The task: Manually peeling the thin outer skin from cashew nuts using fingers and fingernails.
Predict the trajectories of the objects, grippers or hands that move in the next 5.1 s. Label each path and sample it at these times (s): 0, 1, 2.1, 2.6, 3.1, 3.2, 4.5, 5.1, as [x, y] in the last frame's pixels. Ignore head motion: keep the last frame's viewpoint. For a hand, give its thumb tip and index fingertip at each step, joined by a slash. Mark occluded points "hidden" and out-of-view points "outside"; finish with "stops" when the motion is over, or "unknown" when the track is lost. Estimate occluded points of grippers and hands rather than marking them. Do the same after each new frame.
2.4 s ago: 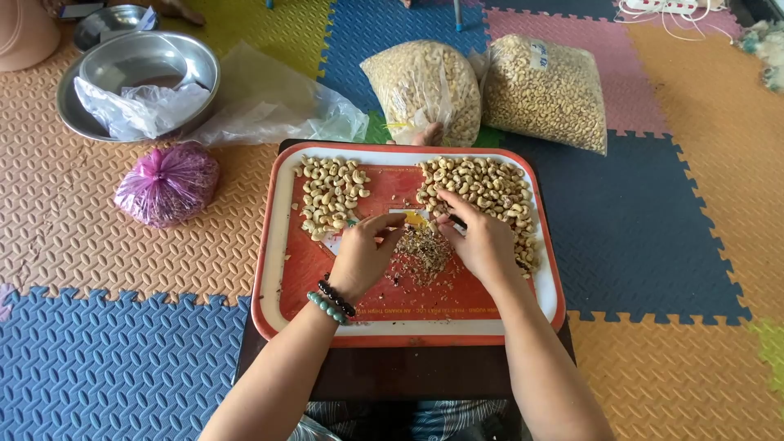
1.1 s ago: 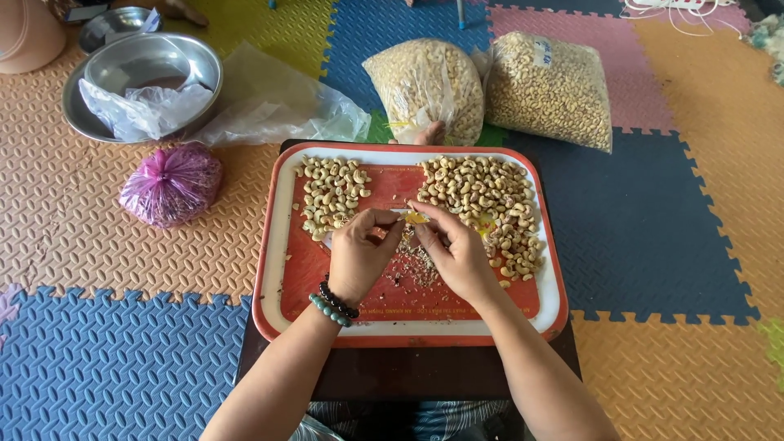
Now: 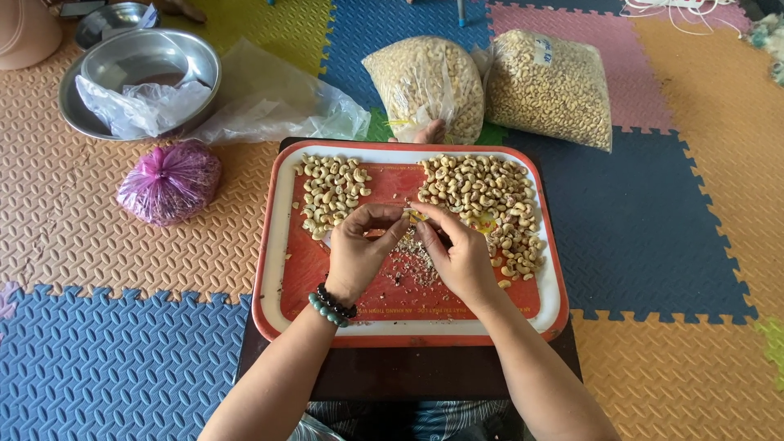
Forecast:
small dark peeling knife: [441, 235] [469, 209] [443, 214] [446, 225] [441, 235] stops
cashew nut: [409, 216] [364, 202] hidden hidden hidden hidden hidden hidden
cashew nut: hidden hidden [424, 206] [399, 211] [406, 214] stops
left hand: [406, 224]/[398, 216] [365, 210]/[368, 195] [402, 227]/[404, 215] [398, 216]/[393, 197] [401, 220]/[400, 201] [402, 220]/[401, 201] [402, 221]/[400, 206] [407, 224]/[403, 211]
right hand: [421, 224]/[413, 203] [451, 202]/[474, 182] [426, 208]/[430, 179] [420, 217]/[420, 189] [411, 222]/[410, 200] stops

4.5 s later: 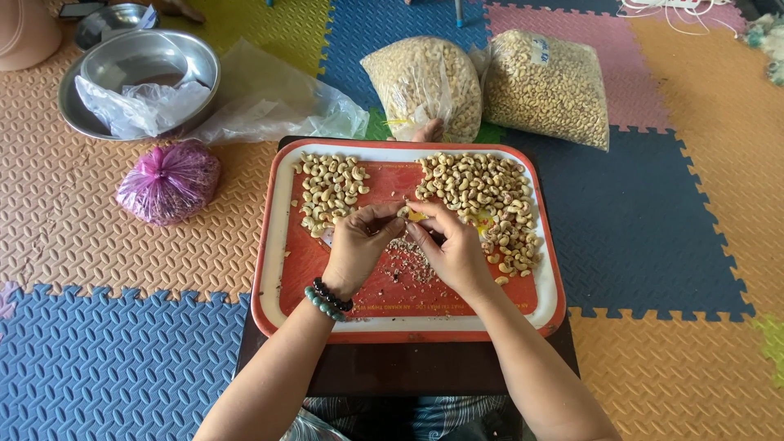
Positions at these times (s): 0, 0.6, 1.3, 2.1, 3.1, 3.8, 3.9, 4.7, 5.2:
small dark peeling knife: [436, 235] [438, 233] [437, 234] [436, 235] [440, 235] [444, 230] [441, 234] [439, 230] [441, 218]
cashew nut: [404, 212] [406, 214] [404, 214] [399, 221] [402, 213] [400, 215] [401, 215] [403, 216] [381, 201]
right hand: [411, 223]/[408, 205] [415, 220]/[410, 205] [424, 222]/[411, 200] [411, 226]/[402, 212] [414, 227]/[407, 219] [421, 218]/[413, 204] [413, 223]/[405, 204] [412, 224]/[406, 200] [425, 205]/[413, 187]

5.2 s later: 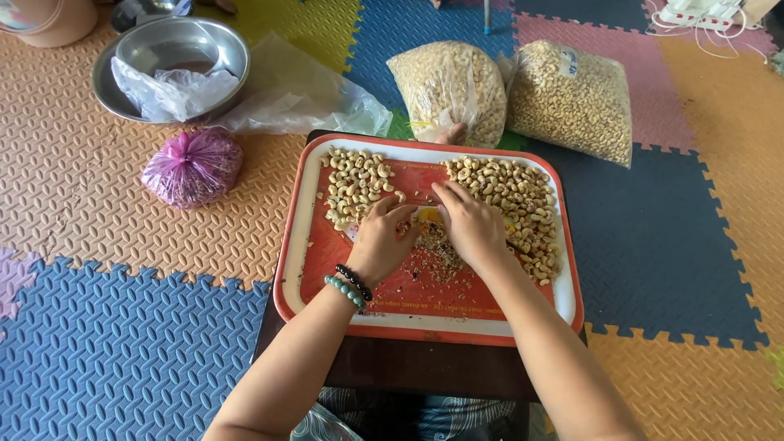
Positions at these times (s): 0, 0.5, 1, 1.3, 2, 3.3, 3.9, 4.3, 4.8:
small dark peeling knife: [459, 217] [460, 209] [466, 232] [468, 237] [470, 267] [478, 266] [466, 244] stops
cashew nut: hidden [452, 205] [445, 220] [441, 221] [440, 218] [422, 214] [434, 217] stops
left hand: [416, 227]/[415, 207] [396, 221]/[427, 206] [430, 230]/[436, 215] [433, 233]/[435, 215] [421, 224]/[427, 215] [417, 219]/[416, 206] [429, 225]/[427, 208] [425, 219]/[427, 203] [421, 221]/[426, 209]
right hand: [444, 203]/[432, 185] [461, 215]/[459, 206] [438, 228]/[441, 227] [443, 230]/[445, 226] [454, 225]/[441, 214] [480, 211]/[460, 223] [443, 232]/[436, 210] [441, 234]/[433, 218] [447, 232]/[439, 214]

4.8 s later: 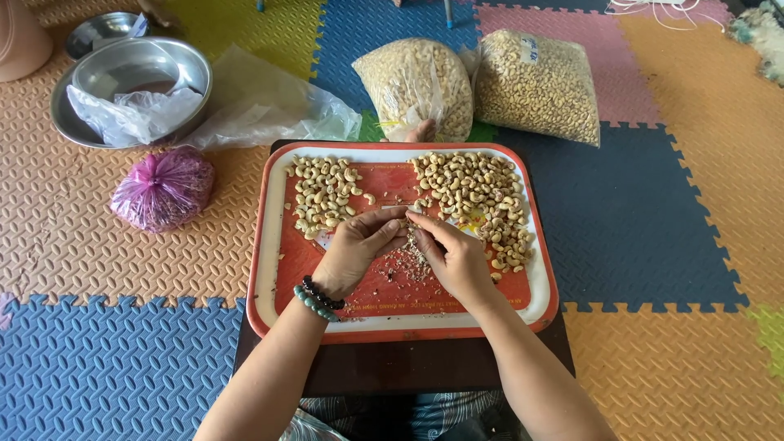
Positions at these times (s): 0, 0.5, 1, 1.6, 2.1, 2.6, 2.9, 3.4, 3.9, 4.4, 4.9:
small dark peeling knife: [437, 244] hidden hidden [443, 243] [440, 245] [479, 215] [460, 217] [453, 219] [451, 226] [445, 234] [455, 222]
cashew nut: [405, 222] [401, 223] [400, 225] [405, 222] [398, 223] [373, 202] hidden hidden hidden hidden hidden
left hand: [393, 223]/[399, 211] [390, 219]/[397, 212] [389, 221]/[400, 215] [394, 223]/[404, 212] [391, 220]/[398, 210] [365, 202]/[371, 193] [372, 208]/[378, 189] [412, 255]/[428, 238] [404, 238]/[409, 221] [399, 234]/[402, 224] [411, 248]/[418, 246]
right hand: [419, 232]/[409, 215] [417, 235]/[406, 221] [414, 236]/[404, 229] [420, 231]/[409, 222] [415, 231]/[408, 216] [460, 199]/[463, 174] [452, 213]/[458, 173] [448, 224]/[447, 186] [434, 227]/[436, 185] [417, 236]/[427, 194] [432, 219]/[440, 187]

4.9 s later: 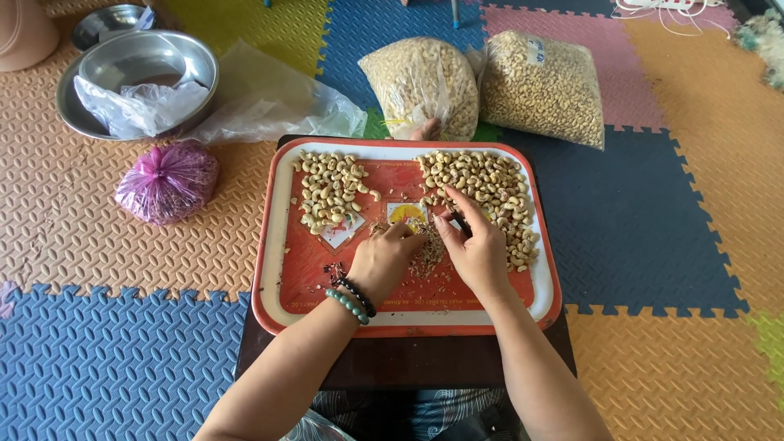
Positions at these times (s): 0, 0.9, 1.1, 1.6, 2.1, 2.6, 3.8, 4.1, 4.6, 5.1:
small dark peeling knife: [459, 220] [447, 238] [445, 238] [446, 240] [456, 233] [444, 242] [451, 234] [445, 234] stops
left hand: [414, 246]/[421, 244] [409, 222]/[404, 216] [411, 224]/[405, 219] [412, 223]/[407, 221] [414, 226]/[405, 213] [403, 226]/[400, 203] [399, 220]/[403, 208] [399, 220]/[405, 210] stops
right hand: [437, 218]/[445, 186] [425, 227]/[415, 211] [422, 227]/[414, 210] [423, 230]/[416, 216] [433, 223]/[426, 207] [426, 228]/[416, 217] [427, 219]/[413, 201] [420, 228]/[414, 206] stops

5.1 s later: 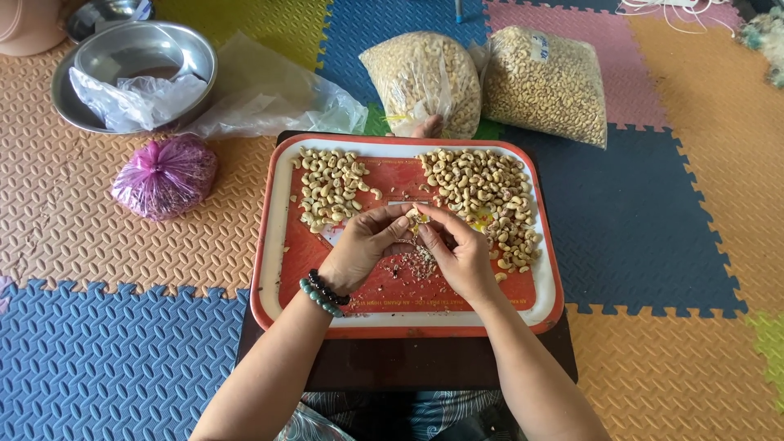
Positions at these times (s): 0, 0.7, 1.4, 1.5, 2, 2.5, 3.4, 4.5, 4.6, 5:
left hand: [404, 220]/[410, 208] [414, 228]/[408, 216] [398, 212]/[406, 203] [394, 210]/[406, 202] [398, 213]/[408, 206] [395, 206]/[408, 213] [398, 211]/[405, 218] [397, 211]/[406, 233] [397, 211]/[407, 232] [393, 203]/[402, 225]
right hand: [421, 226]/[415, 206] [425, 231]/[412, 211] [421, 227]/[414, 215] [421, 227]/[414, 216] [419, 229]/[411, 216] [418, 232]/[411, 218] [416, 232]/[410, 222] [420, 236]/[408, 225] [418, 236]/[405, 225] [419, 231]/[410, 217]

